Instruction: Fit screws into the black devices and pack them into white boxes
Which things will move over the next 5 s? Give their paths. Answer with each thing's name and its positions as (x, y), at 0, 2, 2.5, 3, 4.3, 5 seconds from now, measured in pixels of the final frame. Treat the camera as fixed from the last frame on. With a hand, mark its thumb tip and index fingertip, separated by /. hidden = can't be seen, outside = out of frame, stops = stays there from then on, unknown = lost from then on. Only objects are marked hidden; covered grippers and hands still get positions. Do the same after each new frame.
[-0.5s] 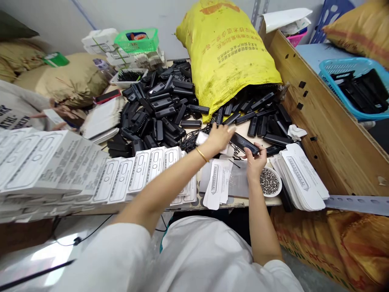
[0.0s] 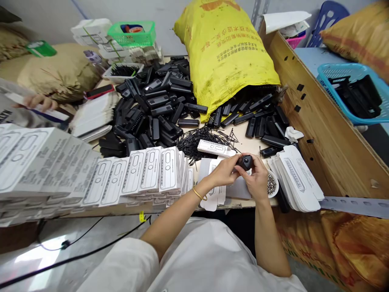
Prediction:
white product box: (214, 148) (214, 148) (214, 148) (224, 146) (215, 165) (215, 165)
black plastic device: (269, 152) (269, 152) (269, 152) (269, 152) (274, 148) (232, 162)
left hand: (240, 171)/(247, 159) (233, 184)/(236, 175) (235, 172)/(238, 163) (220, 153)/(221, 143) (270, 151)/(275, 148) (238, 166)/(235, 159)

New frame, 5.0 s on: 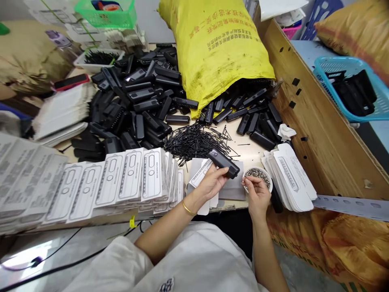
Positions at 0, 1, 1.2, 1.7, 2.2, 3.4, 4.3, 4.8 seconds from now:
white product box: (201, 173) (201, 173) (201, 173) (201, 173) (210, 167) (211, 174) (219, 169) (108, 154)
black plastic device: (224, 163) (226, 190) (243, 173) (233, 170) (246, 163) (217, 168) hidden hidden
left hand: (230, 168)/(227, 160) (238, 190)/(236, 176) (240, 189)/(242, 179) (237, 177)/(234, 165) (209, 174)/(208, 154) (223, 178)/(213, 156) (224, 179)/(218, 157) (115, 157)/(94, 141)
right hand: (246, 179)/(246, 178) (252, 186)/(250, 183) (264, 187)/(263, 181) (247, 174)/(248, 163) (250, 167)/(250, 162) (221, 159)/(222, 152) (217, 176)/(212, 171) (260, 170)/(253, 169)

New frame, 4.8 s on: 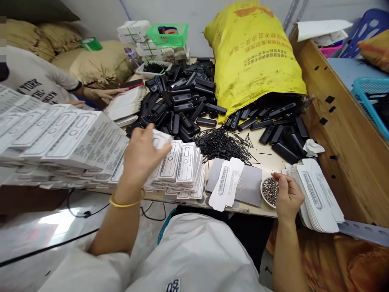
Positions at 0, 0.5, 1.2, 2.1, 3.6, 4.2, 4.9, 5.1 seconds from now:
white product box: (159, 140) (132, 157) stops
black plastic device: (266, 135) (266, 135) (259, 138) (240, 172) (240, 170) (235, 171) stops
left hand: (167, 142)/(155, 128) (256, 153)/(257, 145) (256, 146)/(257, 138) (236, 164)/(238, 164) (239, 160)/(237, 160) (231, 162)/(234, 162) (228, 166)/(228, 167) (227, 164)/(227, 165)
right hand: (282, 176)/(274, 175) (271, 186)/(268, 187) (272, 187)/(269, 188) (259, 180)/(259, 179) (269, 177)/(270, 179) (253, 178)/(253, 178) (250, 183)/(249, 184) (250, 180)/(249, 181)

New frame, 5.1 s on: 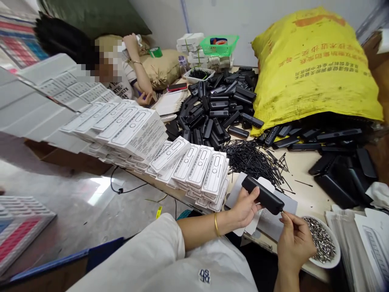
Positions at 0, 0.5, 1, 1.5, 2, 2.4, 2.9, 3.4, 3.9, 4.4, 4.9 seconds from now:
black plastic device: (263, 195) (262, 199) (260, 193) (283, 216) (285, 193) (301, 184) stops
white product box: (244, 225) (244, 225) (244, 225) (244, 225) (244, 225) (248, 206) (264, 250) (257, 251) (256, 245) (255, 229) (273, 214)
left hand: (261, 187)/(258, 187) (258, 190)/(257, 189) (261, 184)/(260, 184) (287, 224)/(282, 207) (284, 193)/(282, 185) (247, 214)/(251, 191) (279, 241)/(289, 251) (281, 234)/(277, 204) (275, 219)/(259, 190) (274, 216)/(259, 183) (277, 226)/(277, 197)
right hand: (285, 214)/(283, 215) (284, 214)/(284, 215) (283, 211)/(280, 213) (322, 238)/(320, 236) (290, 206)/(286, 208) (261, 194)/(262, 186) (298, 231)/(301, 234) (282, 220)/(274, 210) (290, 218)/(284, 208) (279, 203)/(272, 204) (279, 192)/(274, 188)

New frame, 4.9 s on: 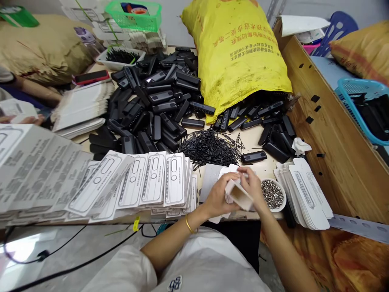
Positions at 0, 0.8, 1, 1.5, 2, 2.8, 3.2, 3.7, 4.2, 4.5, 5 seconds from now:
black plastic device: (254, 157) (228, 171) (224, 173) (229, 171) (235, 178) hidden hidden hidden hidden hidden hidden
white product box: (239, 194) (222, 188) (222, 183) (225, 181) (233, 181) (237, 187) (114, 173) (103, 182) stops
black plastic device: hidden hidden hidden hidden hidden hidden hidden hidden (228, 118) (243, 144) (235, 169)
left hand: (244, 203)/(239, 178) (228, 189)/(223, 166) (228, 186)/(221, 163) (231, 181)/(225, 157) (237, 189)/(236, 167) (244, 198)/(236, 171) (151, 171)/(137, 148) (212, 166)/(214, 149) (230, 129)/(224, 123) (236, 147)/(233, 140) (228, 161)/(229, 162)
right hand: (241, 171)/(237, 169) (237, 149)/(235, 157) (221, 157)/(223, 158) (254, 169)/(242, 170) (238, 166)/(237, 161) (246, 188)/(240, 175) (267, 182)/(262, 173) (273, 191)/(271, 190) (275, 192)/(272, 193) (270, 184)/(268, 181) (250, 184)/(249, 182)

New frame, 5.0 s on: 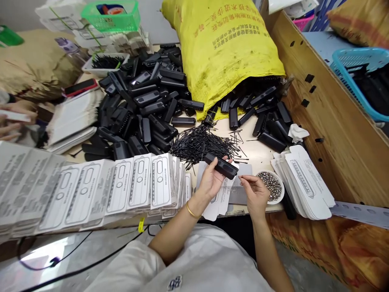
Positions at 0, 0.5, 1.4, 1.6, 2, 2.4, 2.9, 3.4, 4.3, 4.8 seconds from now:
black plastic device: (221, 165) (221, 167) (222, 170) (221, 170) (234, 178) (234, 169) (242, 176) stops
white product box: (213, 204) (213, 204) (213, 204) (213, 204) (213, 204) (213, 204) (212, 192) (214, 193) (216, 211) (215, 188)
left hand: (218, 157)/(219, 158) (219, 159)/(220, 158) (221, 161)/(221, 160) (222, 163)/(219, 159) (240, 181)/(235, 172) (238, 165)/(235, 158) (222, 185)/(214, 159) (220, 181)/(225, 164) (231, 191)/(219, 164) (229, 190)/(219, 168)
right hand: (242, 179)/(242, 177) (241, 178)/(240, 181) (241, 184)/(240, 184) (241, 185)/(237, 188) (274, 183)/(275, 181) (252, 171)/(251, 173) (226, 169)/(226, 166) (232, 162)/(234, 159) (233, 171)/(229, 176) (233, 176)/(228, 173)

